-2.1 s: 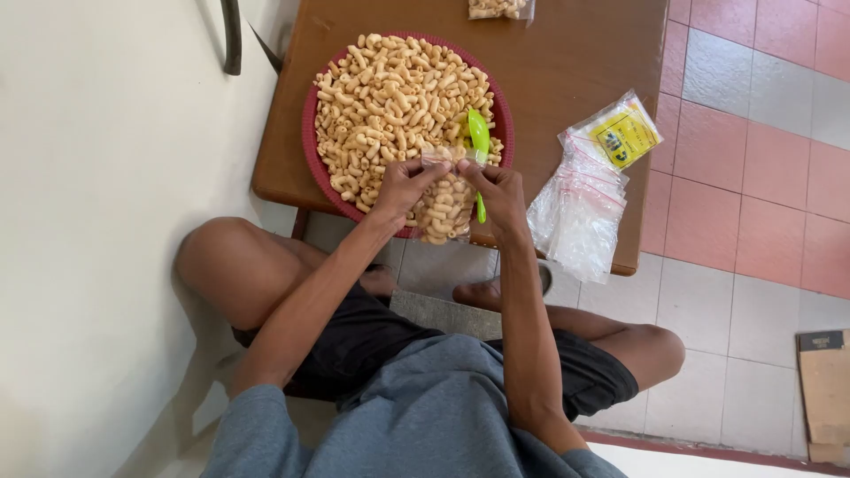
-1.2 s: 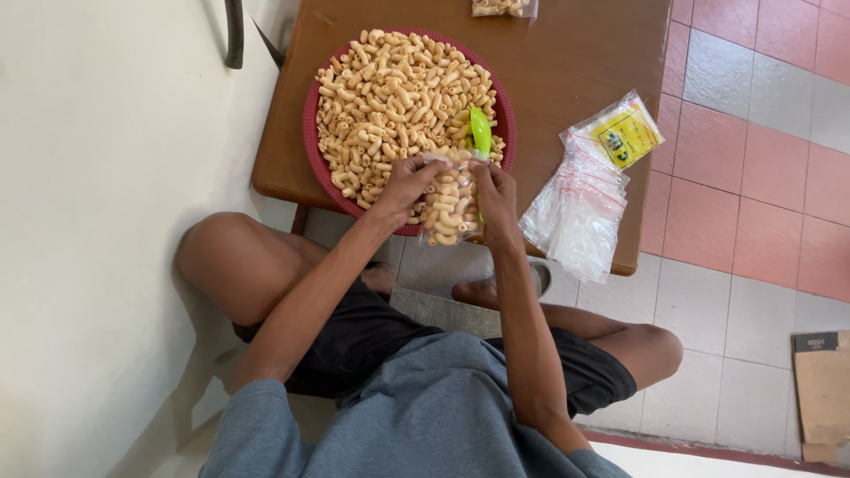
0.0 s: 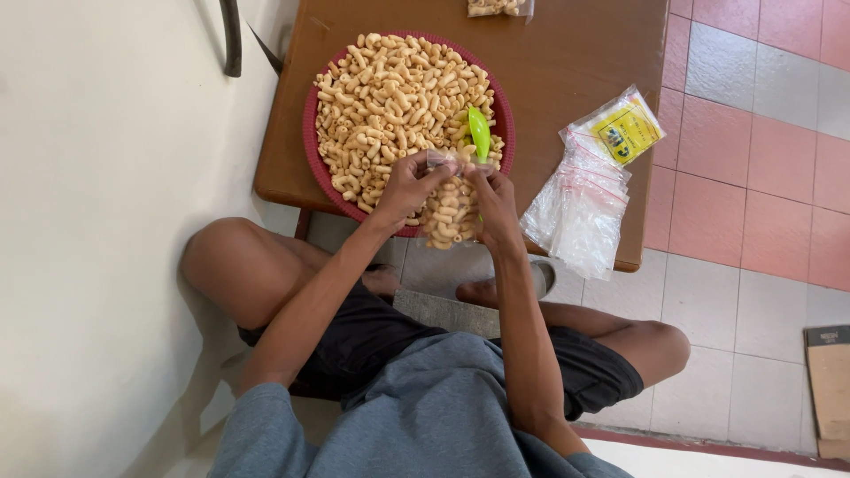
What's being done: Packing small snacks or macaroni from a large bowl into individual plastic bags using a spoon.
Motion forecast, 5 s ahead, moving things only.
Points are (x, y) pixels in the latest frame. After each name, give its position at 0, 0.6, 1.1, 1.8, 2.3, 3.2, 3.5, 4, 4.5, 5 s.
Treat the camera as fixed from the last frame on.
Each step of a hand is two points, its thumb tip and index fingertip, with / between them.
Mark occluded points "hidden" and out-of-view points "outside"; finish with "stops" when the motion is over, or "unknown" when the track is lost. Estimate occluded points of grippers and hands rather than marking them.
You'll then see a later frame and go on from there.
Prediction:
clear zip bag of macaroni snacks: (452, 203) (449, 206) (443, 175) (454, 143) (448, 139) (455, 143) (455, 136) (457, 144) (468, 157) (472, 154)
left hand: (457, 170)/(456, 166) (456, 171)/(454, 169) (455, 152)/(454, 138) (457, 192)/(451, 144) (449, 183)/(443, 133) (450, 181)/(446, 138) (445, 177)/(446, 146) (449, 192)/(447, 154) (450, 188)/(447, 156) (452, 195)/(455, 154)
right hand: (465, 168)/(466, 178) (469, 164)/(466, 178) (441, 200)/(454, 163) (449, 193)/(462, 164) (451, 193)/(462, 165) (457, 187)/(471, 156) (460, 182)/(465, 163) (450, 191)/(467, 154) (447, 207)/(459, 169) (455, 196)/(469, 165)

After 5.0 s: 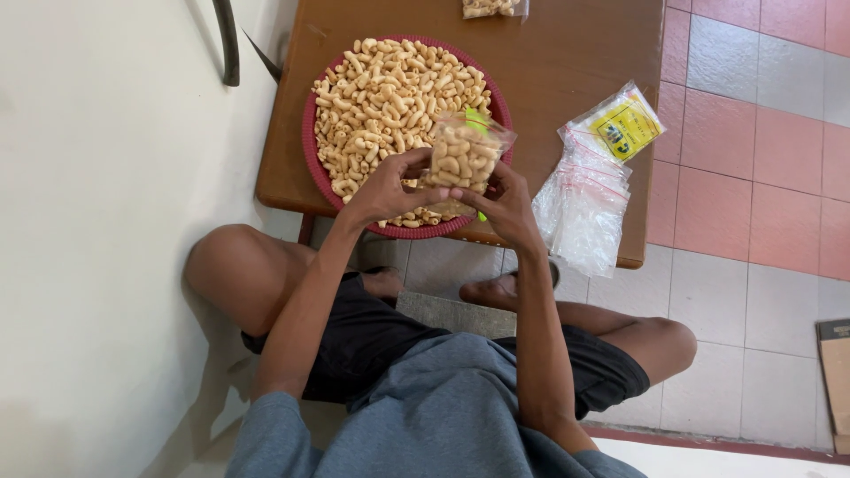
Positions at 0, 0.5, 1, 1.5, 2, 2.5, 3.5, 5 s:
clear zip bag of macaroni snacks: (466, 157) (461, 157) (461, 160) (464, 166) (463, 170) (460, 175) (455, 179) (445, 202)
left hand: (448, 198)/(450, 157) (449, 195)/(447, 156) (450, 187)/(447, 154) (453, 180)/(451, 158) (460, 187)/(454, 164) (461, 184)/(456, 173) (457, 171)/(454, 164) (437, 165)/(441, 173)
right hand: (451, 199)/(464, 168) (450, 198)/(464, 164) (454, 192)/(465, 171) (452, 188)/(466, 171) (452, 188)/(467, 178) (454, 186)/(467, 179) (462, 169)/(462, 180) (470, 166)/(468, 180)

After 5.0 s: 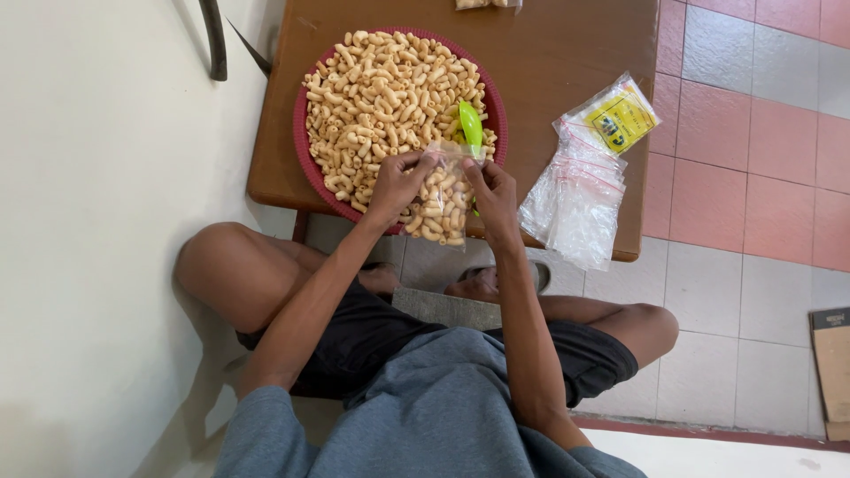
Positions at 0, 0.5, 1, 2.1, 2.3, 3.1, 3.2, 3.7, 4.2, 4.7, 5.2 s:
clear zip bag of macaroni snacks: (442, 198) (449, 167) (455, 143) (458, 146) (462, 141) (466, 152) (465, 152) (459, 163) (456, 156) (458, 153) (464, 162)
left hand: (434, 161)/(439, 169) (426, 139)/(440, 115) (451, 180)/(437, 161) (450, 187)/(418, 185) (448, 181)/(420, 181) (449, 184)/(443, 164) (442, 184)/(441, 169) (446, 191)/(445, 159) (449, 183)/(448, 158) (447, 177)/(447, 159) (448, 175)/(452, 162)
right hand: (467, 162)/(465, 176) (445, 208)/(461, 162) (448, 198)/(466, 164) (453, 195)/(464, 176) (455, 192)/(464, 179) (447, 195)/(462, 170) (447, 200)/(463, 171) (453, 196)/(465, 176) (446, 196)/(463, 178) (443, 193)/(461, 171) (449, 185)/(464, 167)

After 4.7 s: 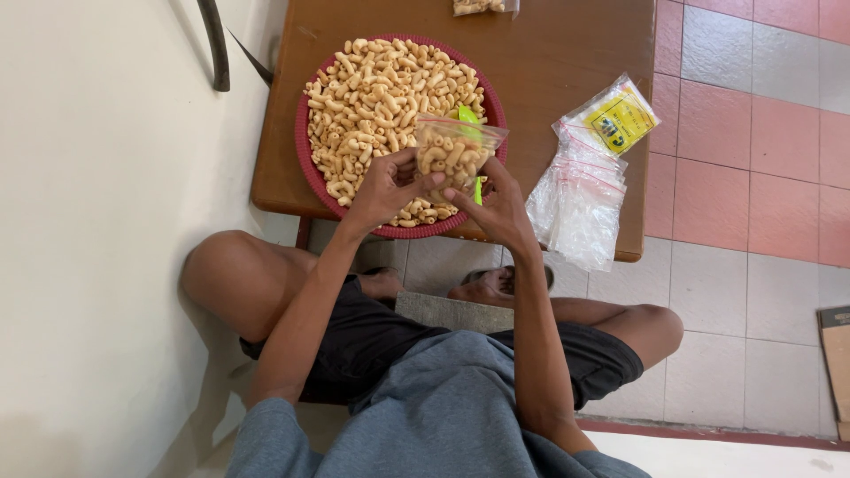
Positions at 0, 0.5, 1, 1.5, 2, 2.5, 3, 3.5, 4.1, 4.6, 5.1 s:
clear zip bag of macaroni snacks: (454, 155) (460, 163) (458, 168) (453, 169) (450, 172) (452, 176) (451, 182) (451, 192) (447, 201) (448, 212) (451, 216)
left hand: (443, 179)/(444, 162) (445, 177)/(449, 164) (448, 186)/(443, 151) (451, 175)/(447, 159) (455, 177)/(446, 175) (458, 173)/(448, 182) (449, 170)/(445, 185) (449, 163)/(441, 192) (448, 168)/(446, 180) (448, 178)/(439, 198) (455, 184)/(443, 206)
right hand: (441, 196)/(458, 173) (446, 187)/(461, 169) (446, 180)/(461, 185) (452, 190)/(462, 187) (453, 184)/(460, 184) (457, 180)/(463, 184) (456, 180)/(462, 187) (449, 176)/(456, 189) (465, 172)/(463, 192) (462, 173)/(462, 184) (462, 179)/(464, 187)

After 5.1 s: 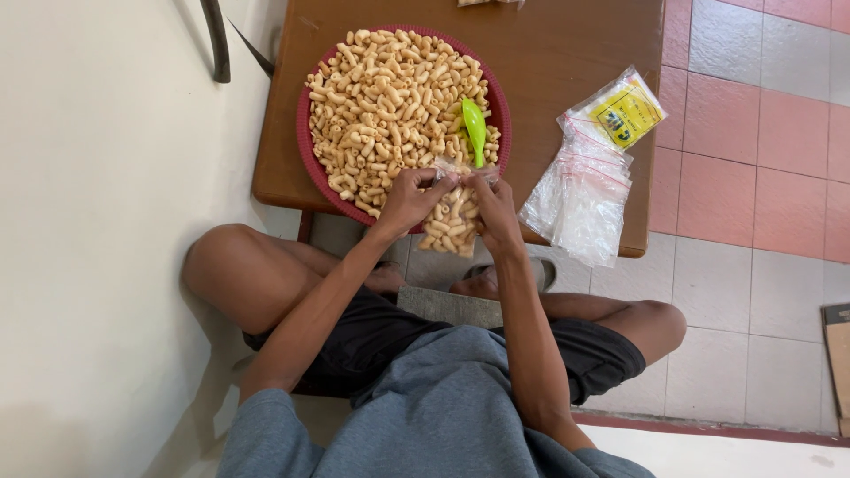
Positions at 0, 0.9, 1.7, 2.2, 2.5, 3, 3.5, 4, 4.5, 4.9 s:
clear zip bag of macaroni snacks: (453, 212) (451, 217) (442, 212) (435, 212) (435, 212) (465, 173) (483, 187) (493, 183) (482, 186) (463, 186)
left hand: (458, 180)/(445, 202) (455, 182)/(451, 200) (438, 162)/(443, 187) (437, 164)/(442, 181) (435, 167)/(440, 178) (442, 162)/(462, 165) (472, 227)/(479, 183) (466, 226)/(476, 189) (451, 173)/(454, 146) (448, 170)/(448, 162)
right hand: (465, 175)/(467, 182) (463, 176)/(466, 188) (462, 172)/(459, 176) (461, 167)/(454, 178) (458, 167)/(454, 184) (484, 175)/(475, 160) (521, 161)/(509, 154) (542, 158)/(528, 165) (508, 174)/(503, 166) (491, 185)/(494, 168)

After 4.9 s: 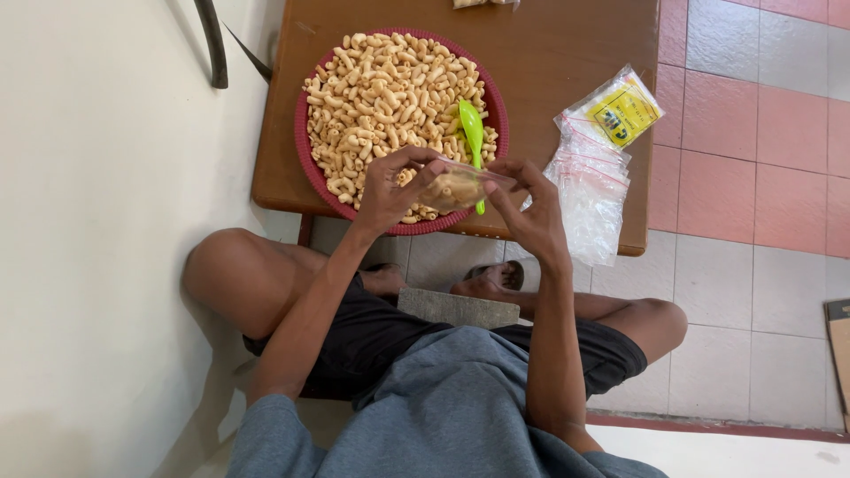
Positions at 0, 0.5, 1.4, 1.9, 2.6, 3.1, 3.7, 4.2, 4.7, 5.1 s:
clear zip bag of macaroni snacks: (458, 186) (457, 203) (462, 199) (465, 201) (457, 201) (447, 213) (443, 212) (433, 209) (406, 189) (402, 182)
left hand: (443, 170)/(443, 161) (457, 181)/(457, 165) (461, 187)/(461, 182) (462, 190)/(463, 184) (460, 188)/(457, 185) (449, 198)/(441, 198) (438, 193)/(437, 195) (426, 186)/(423, 185) (386, 161)/(385, 157) (374, 158)/(371, 154)
right hand: (486, 184)/(490, 167) (468, 187)/(471, 182) (468, 192)/(472, 185) (470, 194)/(473, 190) (464, 190)/(468, 191) (449, 205)/(454, 203) (449, 198)/(454, 199) (446, 196)/(452, 196) (430, 190)/(433, 190) (432, 189)/(439, 189)

